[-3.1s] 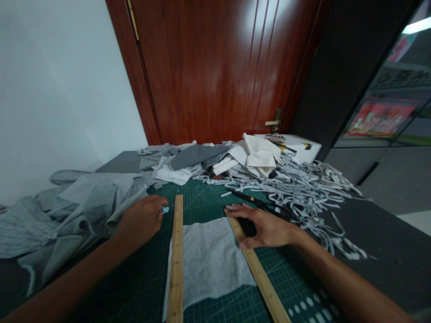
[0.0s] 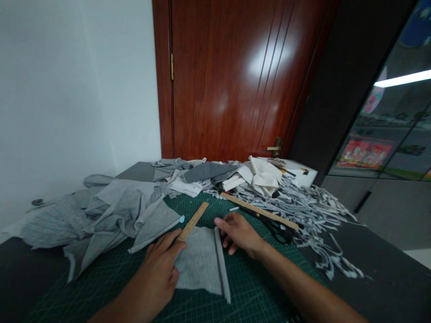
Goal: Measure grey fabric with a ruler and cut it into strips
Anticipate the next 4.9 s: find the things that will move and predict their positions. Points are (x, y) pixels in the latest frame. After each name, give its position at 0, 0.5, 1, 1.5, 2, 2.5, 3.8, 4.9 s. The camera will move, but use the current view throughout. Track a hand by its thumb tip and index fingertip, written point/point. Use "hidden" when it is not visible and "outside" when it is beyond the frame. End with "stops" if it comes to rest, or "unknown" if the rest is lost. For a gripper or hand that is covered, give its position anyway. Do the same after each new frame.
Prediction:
grey fabric piece: (201, 260) (198, 259) (213, 235) (207, 230) (205, 237) (204, 246) (201, 232) (199, 180)
wooden ruler: (189, 228) (178, 227) (163, 238) stops
black scissors: (269, 225) (269, 225) (269, 225) (269, 225) (269, 225) (269, 225) (269, 221) (229, 207)
left hand: (169, 270)/(188, 247) (166, 256)/(181, 246) (213, 209)/(211, 210) (210, 222)/(206, 208) (213, 225)/(211, 214) (217, 228)/(214, 222) (215, 210)/(207, 206) (206, 162)/(199, 161)
right hand: (215, 225)/(220, 223) (219, 242)/(224, 243) (212, 207)/(212, 208) (213, 208)/(216, 211) (205, 220)/(212, 212) (214, 209)/(215, 208) (286, 233)/(274, 224) (222, 221)/(223, 213)

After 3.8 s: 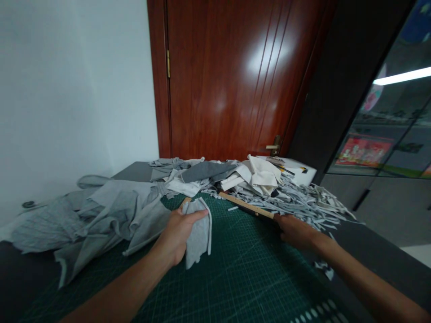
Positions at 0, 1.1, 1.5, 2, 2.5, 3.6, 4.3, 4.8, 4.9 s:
grey fabric piece: (198, 233) (196, 180) (183, 174) (191, 177) (197, 180) (195, 179) (194, 179) (198, 181) (198, 181)
black scissors: (268, 221) (222, 201) (209, 210) (211, 211) (211, 213) (213, 215) stops
left hand: (212, 211)/(204, 207) (203, 162)/(196, 161) (190, 153)/(178, 155) (196, 157)/(186, 160) (202, 162)/(193, 167) (203, 162)/(193, 166) (202, 162)/(194, 161) (208, 166)/(201, 164) (208, 165)/(201, 164)
right hand: (285, 234)/(273, 224) (220, 223)/(221, 214) (209, 240)/(212, 220) (207, 241)/(212, 220) (212, 241)/(214, 224) (212, 243)/(216, 228) stops

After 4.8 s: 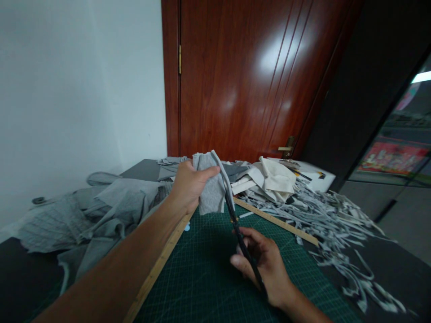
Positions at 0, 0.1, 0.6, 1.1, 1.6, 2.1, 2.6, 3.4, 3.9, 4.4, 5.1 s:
grey fabric piece: (211, 186) (212, 186) (209, 183) (210, 186) (211, 187) (212, 190) (215, 191) (216, 191) (215, 191) (218, 195) (219, 195)
left hand: (223, 169)/(215, 167) (223, 169)/(215, 167) (221, 170)/(212, 166) (226, 177)/(218, 170) (223, 168)/(218, 168) (226, 184)/(220, 172) (231, 181)/(227, 172) (230, 175)/(223, 174) (232, 182)/(224, 173) (234, 184)/(229, 178) (234, 180)/(230, 179)
right hand: (228, 259)/(231, 237) (227, 259)/(230, 237) (227, 254)/(230, 237) (229, 258)/(231, 236) (231, 258)/(233, 236) (230, 261)/(233, 234) (236, 259)/(235, 232) (235, 259)/(234, 233) (232, 255)/(233, 234) (240, 258)/(237, 231) (238, 251)/(237, 230)

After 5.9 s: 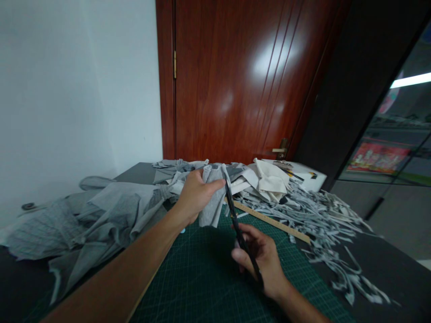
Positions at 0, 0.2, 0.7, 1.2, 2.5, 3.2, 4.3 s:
grey fabric piece: (213, 198) (213, 198) (213, 198) (212, 199) (214, 202) (215, 203) (229, 216)
black scissors: (237, 229) (237, 230) (237, 227) (237, 227) (237, 229) (237, 229) (251, 215)
left hand: (226, 181)/(222, 180) (226, 181)/(223, 182) (225, 182)/(223, 183) (226, 182)/(224, 181) (225, 182)/(221, 184) (225, 181)/(221, 184) (240, 187)/(228, 188)
right hand: (229, 252)/(231, 231) (227, 252)/(230, 232) (228, 249)/(229, 236) (226, 246)/(230, 239) (226, 244)/(230, 231) (226, 246)/(229, 238) (236, 229)/(243, 213)

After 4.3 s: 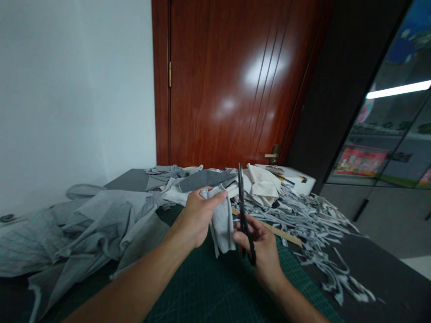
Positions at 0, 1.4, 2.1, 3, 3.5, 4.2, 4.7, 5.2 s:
grey fabric piece: (222, 222) (229, 263) (201, 237) (204, 248) (201, 244) (199, 252) (193, 247) (191, 243)
black scissors: (244, 220) (216, 222) (243, 201) (227, 213) (224, 215) (221, 217) stops
left hand: (232, 193)/(221, 194) (221, 276)/(233, 242) (210, 228)/(203, 218) (215, 246)/(214, 235) (210, 244)/(211, 228) (207, 250)/(211, 235) (209, 230)/(206, 227) (203, 229)/(199, 227)
right hand: (229, 235)/(236, 218) (225, 246)/(215, 231) (224, 207)/(235, 205) (211, 232)/(223, 220) (204, 251)/(220, 223) (206, 242)/(217, 226) (204, 242)/(219, 223) (204, 242)/(216, 226)

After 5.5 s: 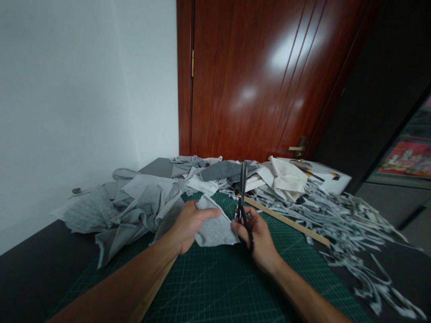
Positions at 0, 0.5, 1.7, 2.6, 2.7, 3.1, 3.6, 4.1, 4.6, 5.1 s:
grey fabric piece: (214, 225) (200, 177) (200, 178) (194, 176) (194, 176) (197, 177) (198, 178) (196, 177) (199, 180) (199, 181)
black scissors: (242, 207) (238, 214) (233, 223) stops
left hand: (224, 213)/(220, 211) (210, 168)/(206, 163) (213, 170)/(209, 165) (208, 166)/(206, 163) (207, 165)/(205, 161) (212, 167)/(209, 164) (214, 169)/(212, 166) (213, 166)/(211, 163) (215, 170)/(214, 168) (216, 170)/(216, 170)
right hand: (229, 223)/(237, 215) (237, 240)/(231, 220) (233, 253)/(227, 231) (226, 250)/(227, 236) (225, 251)/(226, 237) (228, 253)/(228, 232) (226, 251)/(227, 235) (226, 252)/(228, 234) (227, 251)/(229, 236) (225, 252)/(228, 238)

